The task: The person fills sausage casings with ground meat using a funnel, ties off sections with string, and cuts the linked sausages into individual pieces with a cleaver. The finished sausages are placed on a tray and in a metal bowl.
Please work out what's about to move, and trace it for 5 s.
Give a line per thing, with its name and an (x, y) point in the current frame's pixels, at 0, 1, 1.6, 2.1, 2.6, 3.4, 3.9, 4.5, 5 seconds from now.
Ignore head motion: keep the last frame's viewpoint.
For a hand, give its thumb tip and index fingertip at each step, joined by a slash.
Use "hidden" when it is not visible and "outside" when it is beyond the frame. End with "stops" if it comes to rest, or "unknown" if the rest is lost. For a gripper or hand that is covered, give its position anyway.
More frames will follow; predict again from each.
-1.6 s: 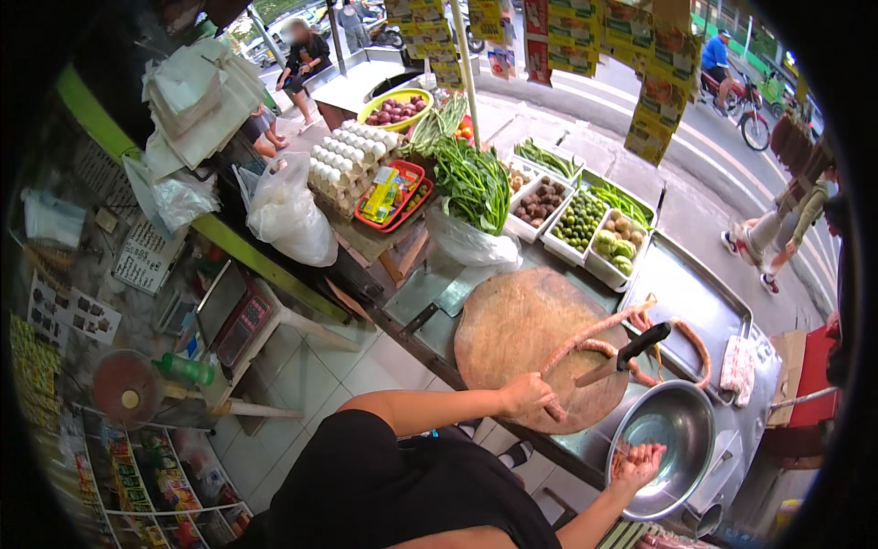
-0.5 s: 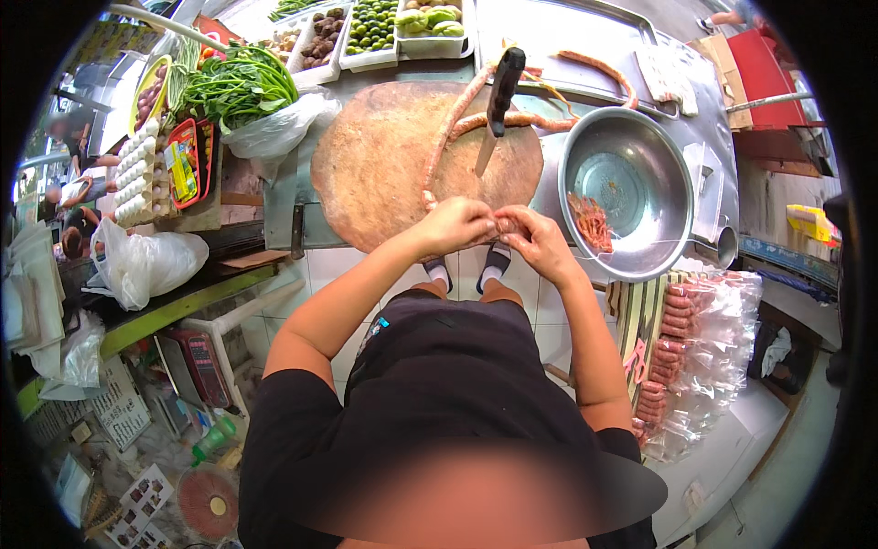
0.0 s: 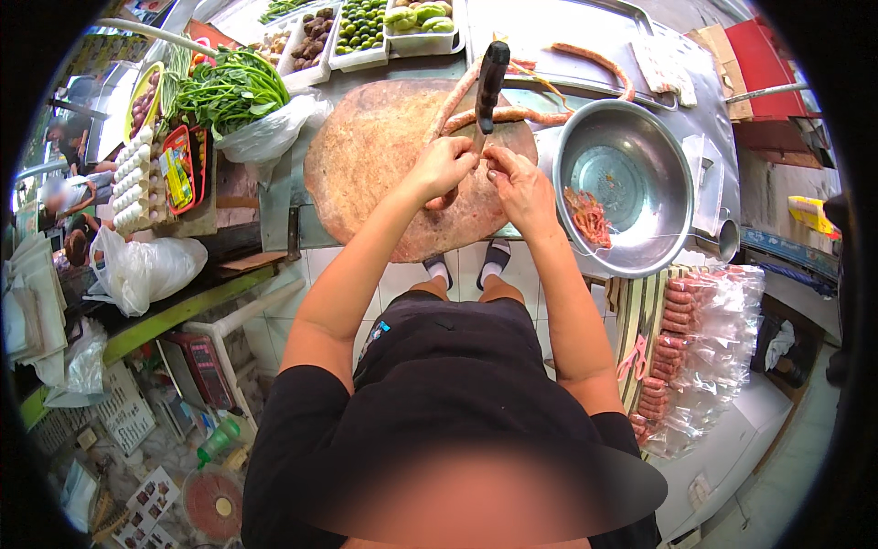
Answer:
long stuffed sausage rope: (436, 126) (402, 149) (410, 140) (410, 140) (410, 140) (412, 139) (422, 136) stops
short sausage link: hidden (495, 196) (403, 163) (435, 80) (467, 47) (481, 46) stops
thin white string: (565, 206) (564, 221) (499, 172) (564, 201) (594, 198) (591, 215) (614, 224) (589, 202) (586, 223)
left hand: (473, 156)/(466, 163) (471, 211)/(472, 207) (384, 159)/(400, 155) (436, 81)/(440, 72) (470, 48)/(469, 34) (490, 211)/(496, 224) (527, 218)/(530, 223) (542, 195)/(558, 192) (572, 227)/(566, 241)
right hand: (498, 172)/(490, 156) (503, 184)/(493, 194) (507, 174)/(505, 171) (520, 187)/(520, 186) (540, 222)/(539, 220) (517, 214)/(514, 206) (544, 223)/(542, 218) (552, 211)/(548, 212) (585, 221)/(588, 221)

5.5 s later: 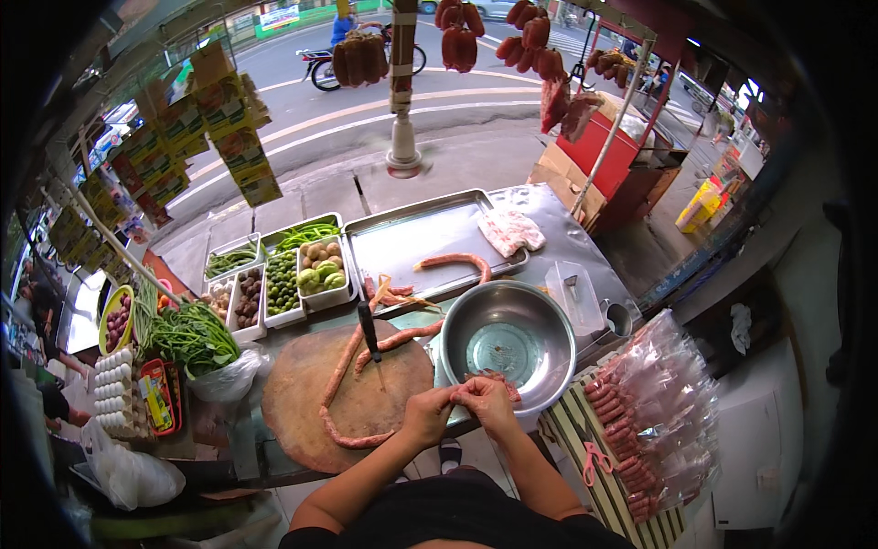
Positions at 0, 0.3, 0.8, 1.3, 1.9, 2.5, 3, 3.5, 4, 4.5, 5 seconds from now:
long stuffed sausage rope: (340, 371) (340, 371) (340, 371) (340, 371) (340, 371) (339, 389) (338, 379) (339, 374) (336, 379) (339, 380) (343, 374)
thin white string: (460, 394) (468, 385) (462, 386) (487, 383) (453, 406) (460, 418) (459, 411) (466, 406) (422, 408) (429, 412) (422, 380)
left hand: (456, 401)/(463, 390) (462, 391)/(467, 379) (461, 388)/(460, 384) (471, 398)/(469, 370) (416, 415)/(420, 407) (382, 443)/(381, 435) (381, 420)/(388, 408) (377, 432)/(383, 437) (363, 420)/(365, 429) (372, 421)/(371, 436) (373, 385)/(373, 385)
right hand: (451, 395)/(461, 398) (465, 380)/(471, 388) (467, 378)/(466, 384) (481, 382)/(479, 387) (448, 409)/(439, 399) (395, 433)/(390, 430) (385, 426)/(388, 424) (389, 431)/(388, 428) (433, 381)/(427, 385) (434, 370)/(433, 375) (416, 381)/(416, 380)

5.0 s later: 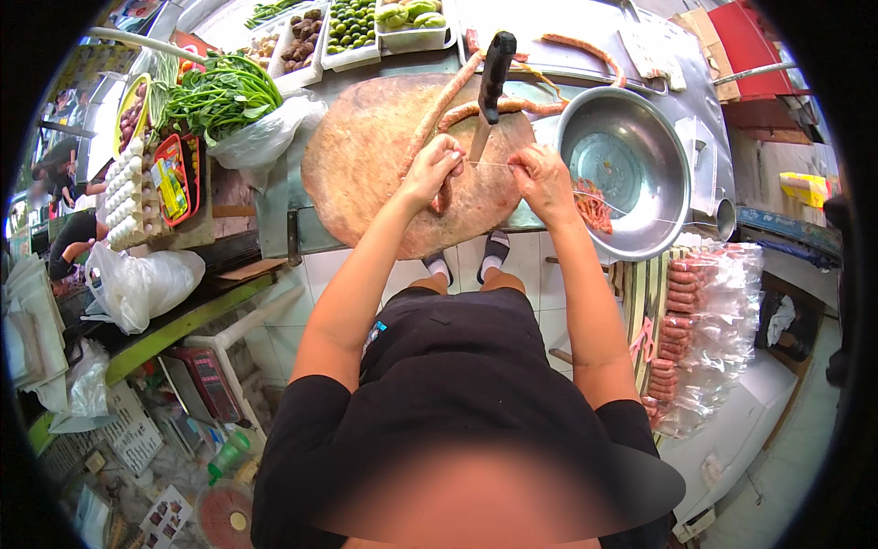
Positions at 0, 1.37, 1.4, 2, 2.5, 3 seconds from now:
thin white string: (510, 165) (581, 185) (580, 183) (575, 189) stops
left hand: (460, 154)/(460, 154) (393, 195)/(379, 170) (389, 198)/(372, 172) (383, 232)/(350, 205) (379, 241)/(348, 212) (380, 243)/(350, 216)
right hand: (519, 165)/(519, 164) (612, 197)/(616, 183) (615, 193)/(620, 178) (658, 86)/(670, 79) (646, 70)/(652, 68) (654, 72)/(652, 70)

